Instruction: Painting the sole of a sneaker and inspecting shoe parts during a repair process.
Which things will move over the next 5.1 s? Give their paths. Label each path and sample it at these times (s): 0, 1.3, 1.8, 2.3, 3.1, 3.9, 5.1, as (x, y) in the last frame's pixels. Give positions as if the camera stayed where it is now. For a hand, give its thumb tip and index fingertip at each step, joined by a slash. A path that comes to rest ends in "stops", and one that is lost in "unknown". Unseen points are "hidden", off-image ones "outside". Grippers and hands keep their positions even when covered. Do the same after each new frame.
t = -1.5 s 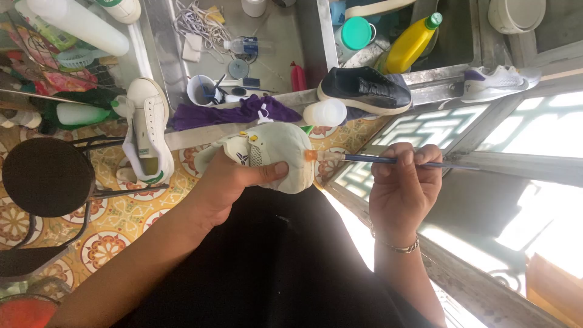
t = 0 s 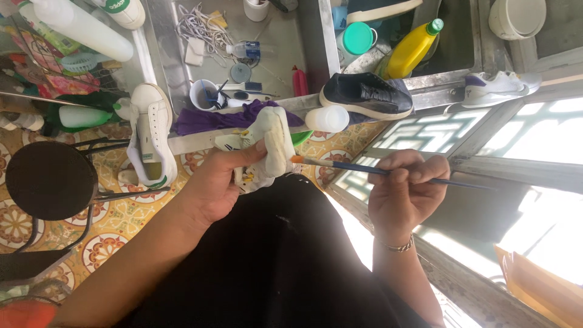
white sneaker with yellow eyelets: (262, 150) (183, 107) (195, 105) (230, 130) (258, 137) (280, 138) (270, 129)
blue-handled paintbrush: (387, 172) (358, 118) (377, 121) (404, 136) (414, 143) (362, 162) (369, 212)
left hand: (258, 144)/(271, 141) (199, 134)/(196, 111) (201, 138)/(195, 110) (228, 155)/(224, 110) (239, 145)/(247, 121) (252, 133)/(263, 111) (243, 141)/(241, 101)
right hand: (402, 168)/(417, 172) (335, 113)/(345, 117) (363, 110)/(373, 116) (395, 124)/(404, 134) (410, 131)/(418, 139) (382, 156)/(386, 160) (373, 214)/(398, 215)

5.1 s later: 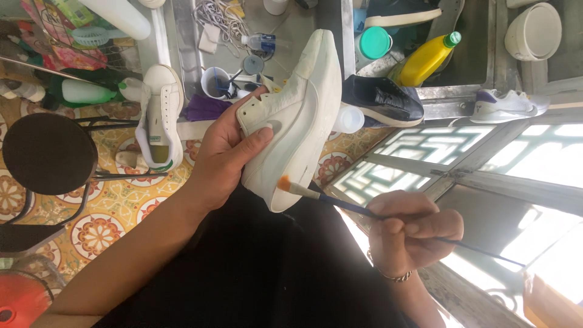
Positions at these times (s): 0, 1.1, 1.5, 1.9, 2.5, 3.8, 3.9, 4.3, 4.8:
white sneaker with yellow eyelets: (293, 123) (303, 127) (300, 131) (282, 129) (260, 144) (282, 147) (282, 149) (278, 149) (282, 151)
blue-handled paintbrush: (387, 219) (390, 209) (395, 209) (433, 152) (371, 128) (380, 158) (369, 152) (364, 162) (372, 162)
left hand: (267, 132)/(266, 91) (263, 134)/(271, 93) (263, 139)/(270, 99) (250, 136)/(265, 115) (250, 162)/(257, 141) (248, 128)/(261, 128) (248, 130)/(261, 130) (241, 130)/(256, 130) (248, 133)/(262, 133)
right hand: (392, 221)/(417, 224) (408, 216)/(429, 217) (402, 210)/(428, 216) (434, 140)/(444, 150) (354, 121)/(362, 123) (390, 152)/(396, 154) (377, 146)/(386, 147) (377, 155)/(389, 159) (378, 156)/(397, 159)

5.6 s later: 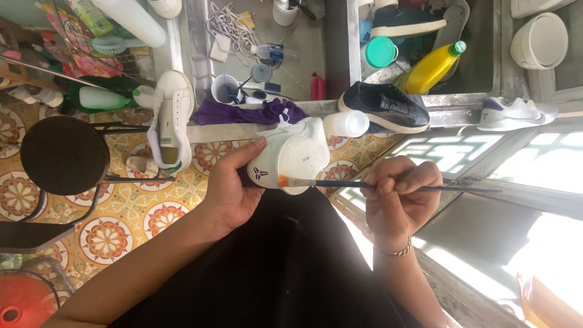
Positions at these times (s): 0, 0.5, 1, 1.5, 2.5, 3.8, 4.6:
white sneaker with yellow eyelets: (290, 157) (290, 156) (290, 139) (286, 129) (283, 127) (277, 146) (296, 141)
blue-handled paintbrush: (383, 186) (384, 179) (372, 182) (369, 189) (382, 205) (392, 139) (433, 173)
left hand: (256, 140)/(271, 140) (253, 138)/(270, 137) (239, 137)/(259, 130) (230, 136)/(257, 123) (227, 141)/(255, 124) (231, 145)/(249, 135) (253, 137)/(270, 130)
right hand: (388, 178)/(403, 185) (394, 172)/(410, 177) (380, 172)/(391, 174) (383, 181)/(400, 185) (391, 196)/(411, 203) (377, 127)/(388, 134) (441, 164)/(454, 173)

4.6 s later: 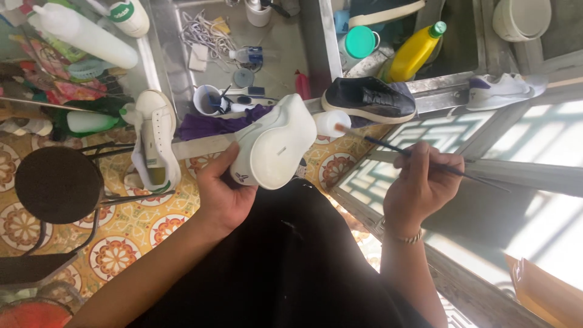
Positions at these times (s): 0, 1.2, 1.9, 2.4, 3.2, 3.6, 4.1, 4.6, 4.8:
white sneaker with yellow eyelets: (275, 143) (278, 146) (278, 143) (276, 140) (276, 135) (274, 135) (277, 136) (267, 133) (267, 131)
blue-handled paintbrush: (414, 157) (357, 191) (358, 211) (361, 229) (355, 187) (350, 189) (337, 175) (368, 190) (347, 220)
left hand: (231, 145)/(247, 135) (227, 157)/(253, 143) (224, 160)/(251, 138) (219, 157)/(249, 139) (217, 152)/(245, 133) (217, 151)/(244, 136) (216, 150)/(246, 133) (209, 157)/(240, 132) (209, 161)/(240, 134)
right hand: (422, 147)/(435, 154) (371, 182)/(385, 191) (364, 209)/(389, 217) (357, 225)/(383, 227) (364, 185)/(379, 189) (357, 190)/(376, 196) (348, 182)/(363, 192) (378, 185)/(394, 195) (360, 224)/(375, 235)

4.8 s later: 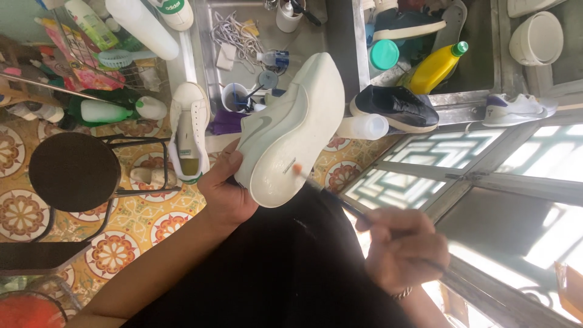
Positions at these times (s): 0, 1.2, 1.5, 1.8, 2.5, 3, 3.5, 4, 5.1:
white sneaker with yellow eyelets: (291, 130) (265, 126) (271, 132) (268, 141) (280, 150) (280, 156) (283, 158) (277, 155) (282, 146)
blue-handled paintbrush: (369, 221) (356, 240) (353, 231) (350, 241) (352, 226) (364, 207) (360, 196) (345, 225) (374, 219)
left hand: (234, 154)/(264, 131) (235, 157)/(244, 140) (235, 155)/(237, 139) (230, 147)/(250, 138) (234, 145)/(252, 138) (234, 149)/(250, 141) (237, 154)/(250, 146) (235, 152)/(248, 145) (224, 144)/(252, 136)
right hand: (382, 226)/(397, 237) (366, 249)/(381, 261) (363, 233)/(382, 250) (353, 241)/(366, 261) (361, 234)/(379, 253) (366, 206)/(388, 226) (371, 195)/(384, 211) (357, 235)/(374, 244) (385, 227)/(398, 242)

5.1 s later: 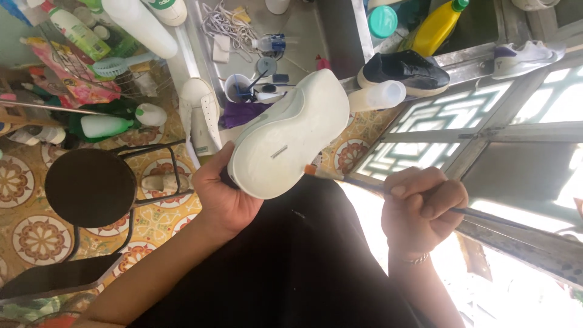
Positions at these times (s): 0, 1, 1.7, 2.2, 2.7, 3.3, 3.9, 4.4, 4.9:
white sneaker with yellow eyelets: (288, 135) (284, 129) (334, 110) (320, 100) outside (357, 74) (253, 74) (298, 114) (319, 117)
blue-handled paintbrush: (396, 192) (436, 179) (502, 159) (548, 127) (550, 120) (456, 101) (403, 87) (413, 88) (428, 94)
left hand: (229, 144)/(256, 130) (217, 147)/(248, 137) (307, 143)/(318, 123) (285, 164)/(286, 143) (370, 113)/(377, 87) (353, 146)/(334, 94) (237, 150)/(267, 76) (285, 138)/(272, 137) (320, 110)/(307, 90)
right hand: (410, 198)/(426, 211) (452, 183)/(462, 202) (521, 159)/(531, 171) (561, 127)/(567, 138) (554, 116)/(565, 124) (444, 95)/(457, 96) (384, 82)/(392, 84) (396, 85)/(405, 85) (411, 90)/(424, 91)

